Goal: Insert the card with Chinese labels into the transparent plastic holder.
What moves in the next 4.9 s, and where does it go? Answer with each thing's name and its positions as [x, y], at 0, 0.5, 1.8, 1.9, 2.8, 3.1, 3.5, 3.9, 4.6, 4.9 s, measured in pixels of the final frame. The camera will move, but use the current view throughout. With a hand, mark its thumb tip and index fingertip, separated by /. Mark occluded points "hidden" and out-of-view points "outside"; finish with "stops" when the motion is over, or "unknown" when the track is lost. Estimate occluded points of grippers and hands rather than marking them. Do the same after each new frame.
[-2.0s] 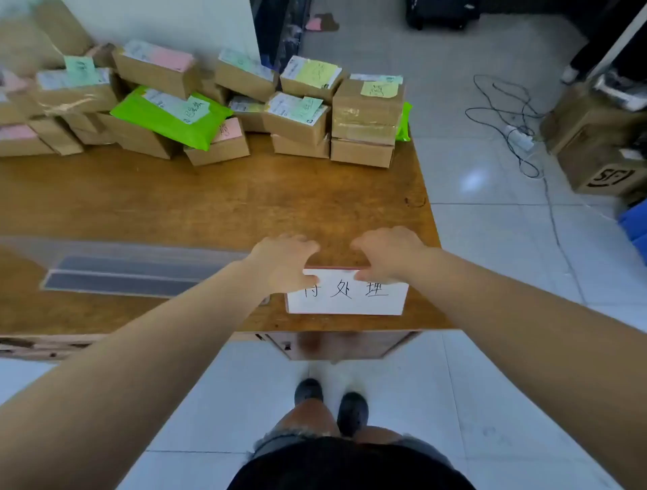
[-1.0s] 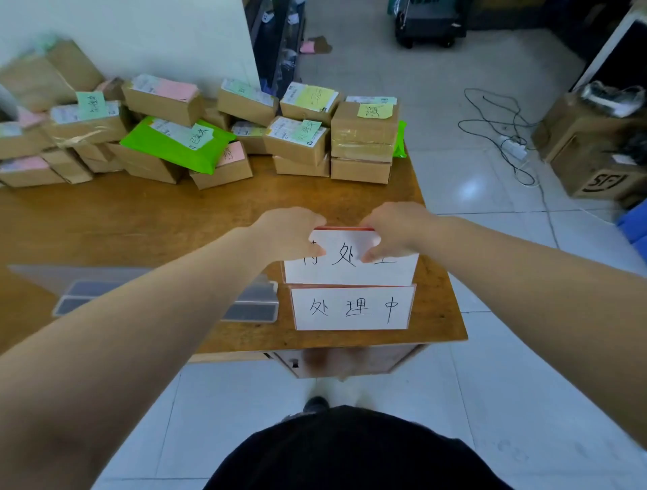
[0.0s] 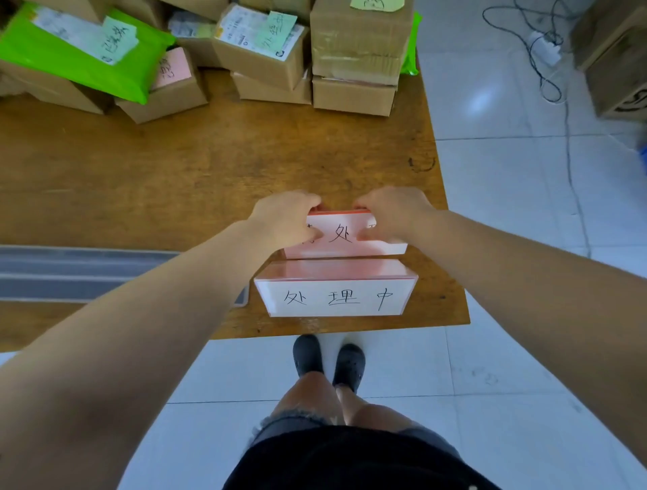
sign holder labeled 处理中: [337, 294] [337, 294] [279, 290] [265, 289] [120, 296] [62, 303] outside outside [158, 286] [164, 283]
clear plastic divider with dark strips: [111, 273] [111, 273] [89, 228] [83, 213] [84, 177] stops
left hand: [320, 231]/[320, 209] [297, 223]/[295, 188] [115, 205]/[131, 198] [111, 187]/[126, 189] [15, 261]/[19, 238] outside outside outside [113, 264]/[120, 248] [155, 275]/[165, 235]
right hand: [353, 231]/[357, 210] [342, 228]/[341, 185] [246, 289]/[251, 268] [230, 287]/[238, 266] [90, 300]/[94, 275] [29, 311]/[35, 280] outside outside [151, 284]/[161, 255] [228, 224]/[242, 189]

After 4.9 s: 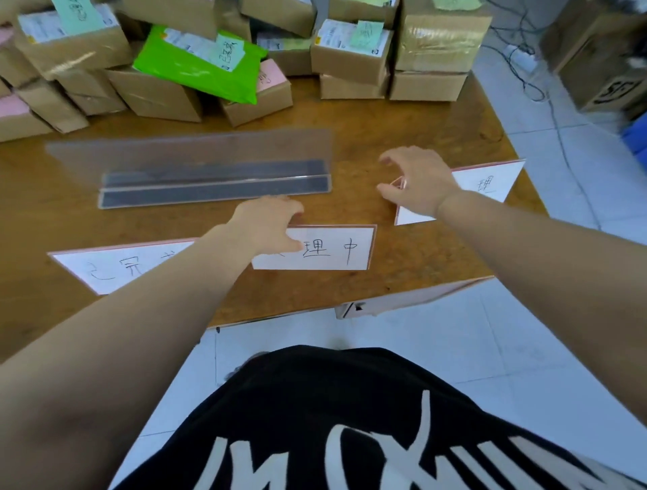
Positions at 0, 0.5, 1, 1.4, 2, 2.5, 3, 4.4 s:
sign holder labeled 待处理: [460, 192] [458, 212] [476, 229] [480, 232] [490, 229] stops
sign holder labeled 处理中: [311, 248] [300, 249] [297, 259] [298, 261] [317, 255] stops
sign holder labeled 已完成: [126, 266] [126, 266] [126, 266] [126, 266] [126, 266] [111, 284] [6, 296] [10, 286]
sign holder labeled 异常: hidden hidden hidden hidden hidden hidden [5, 333] outside
left hand: [306, 239]/[303, 207] [317, 247]/[314, 228] [315, 257]/[310, 230] [316, 260]/[311, 236] [173, 248]/[159, 215] [45, 270]/[61, 255] outside outside
right hand: [375, 184]/[378, 157] [436, 221]/[429, 198] [454, 242]/[442, 217] [453, 248]/[444, 219] [249, 224]/[250, 198] [109, 278]/[114, 260] outside/[6, 270] outside/[9, 261]

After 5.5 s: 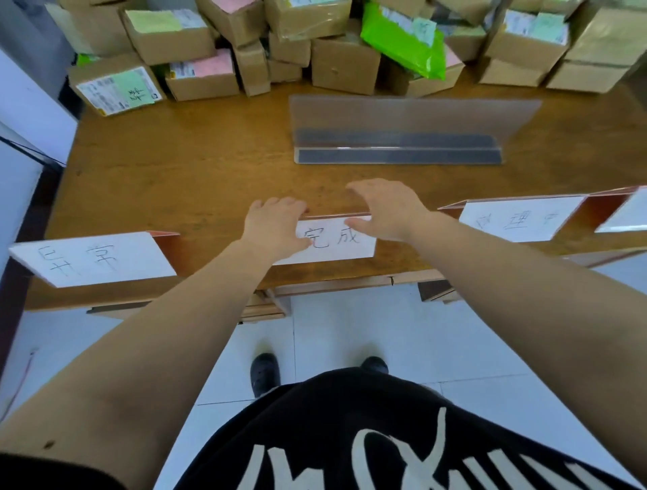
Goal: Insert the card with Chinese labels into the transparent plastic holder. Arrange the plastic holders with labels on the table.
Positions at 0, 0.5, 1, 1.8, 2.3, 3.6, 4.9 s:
sign holder labeled 处理中: [520, 218] [509, 220] [494, 229] stops
clear plastic divider with dark strips: [402, 134] [402, 134] [402, 134] [402, 134] [398, 137] [394, 135] [404, 91]
left hand: [313, 234]/[308, 203] [336, 232]/[332, 205] [334, 234]/[331, 207] [368, 105]/[363, 71] [364, 102]/[360, 107] [355, 89]/[355, 91] [380, 38]/[369, 42]
right hand: [343, 219]/[345, 182] [482, 226]/[479, 200] [465, 229]/[462, 212] [421, 115]/[422, 83] [410, 108]/[413, 107] [419, 124]/[416, 101] [428, 50]/[435, 50]

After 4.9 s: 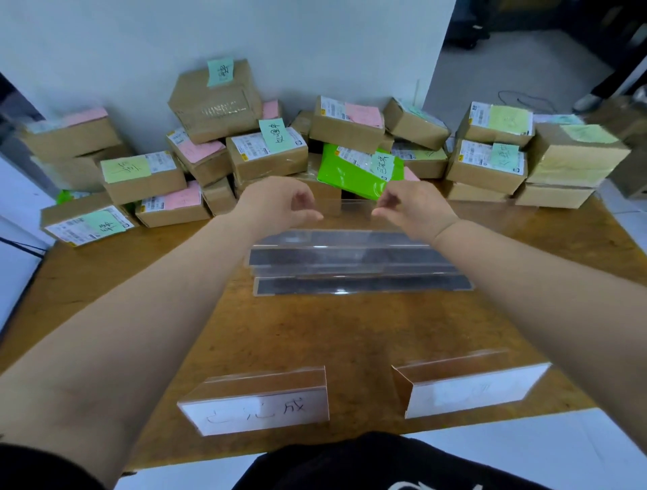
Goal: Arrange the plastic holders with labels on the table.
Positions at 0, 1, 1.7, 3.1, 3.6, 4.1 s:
clear plastic divider with dark strips: [356, 237] [562, 209] [632, 297] [550, 318] [540, 298] [538, 300]
left hand: [320, 205]/[312, 204] [525, 161]/[521, 78] outside/[623, 267] [587, 315]/[570, 299] [574, 289]/[550, 265] [563, 285]/[541, 263]
right hand: [373, 208]/[381, 205] [618, 155]/[595, 163] outside [555, 281]/[544, 283] [539, 260]/[526, 267] [539, 264]/[533, 257]

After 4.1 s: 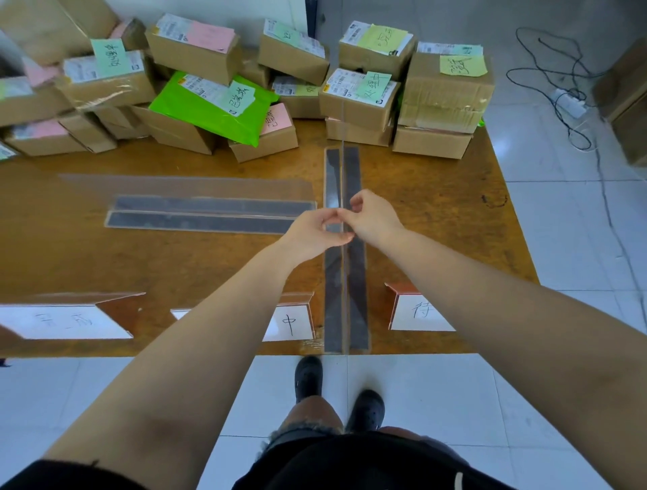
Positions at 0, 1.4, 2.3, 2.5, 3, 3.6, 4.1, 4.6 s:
clear plastic divider with dark strips: [207, 207] [196, 203] [192, 202] [190, 202] [206, 196] [188, 184] [173, 194] [188, 180]
left hand: [353, 231]/[350, 209] [180, 174]/[183, 176] [164, 181]/[167, 166] [167, 174]/[170, 167] [160, 162]/[173, 163] [144, 147]/[158, 144] [141, 159]/[151, 156] [151, 177]/[155, 164]
right hand: [339, 208]/[348, 202] [204, 176]/[214, 174] [202, 171]/[222, 180] [206, 182]/[218, 178] [206, 174]/[213, 173] [189, 149]/[198, 151] [188, 158]/[196, 160] [211, 147]/[216, 150]

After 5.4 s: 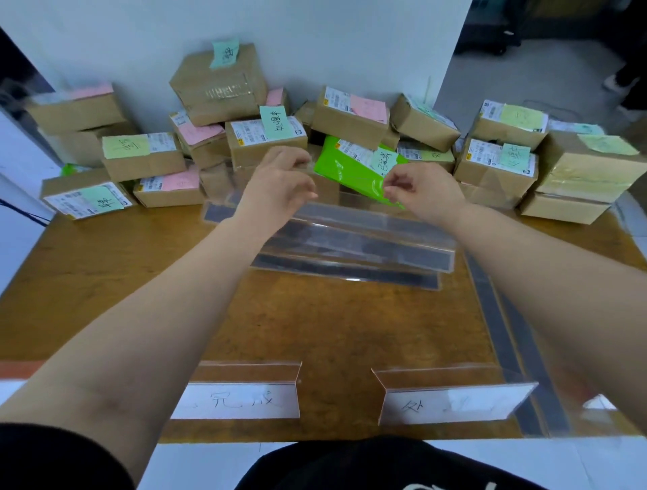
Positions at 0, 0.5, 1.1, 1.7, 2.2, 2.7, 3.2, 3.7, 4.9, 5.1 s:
clear plastic divider with dark strips: [330, 224] [326, 193] [156, 238] outside [35, 355] [96, 354] [127, 335] [128, 320] [151, 287] [151, 287]
left hand: [310, 199]/[306, 197] [277, 141]/[274, 134] outside outside outside [60, 316]/[82, 294] [102, 312]/[113, 286] [106, 293]/[115, 272] [306, 235]/[299, 207] [322, 237]/[319, 210]
right hand: [386, 189]/[383, 191] [394, 160]/[393, 150] [257, 183]/[260, 191] outside outside [53, 334]/[62, 317] [80, 336]/[90, 329] [86, 318]/[101, 309] [349, 238]/[354, 212] [359, 237]/[365, 231]

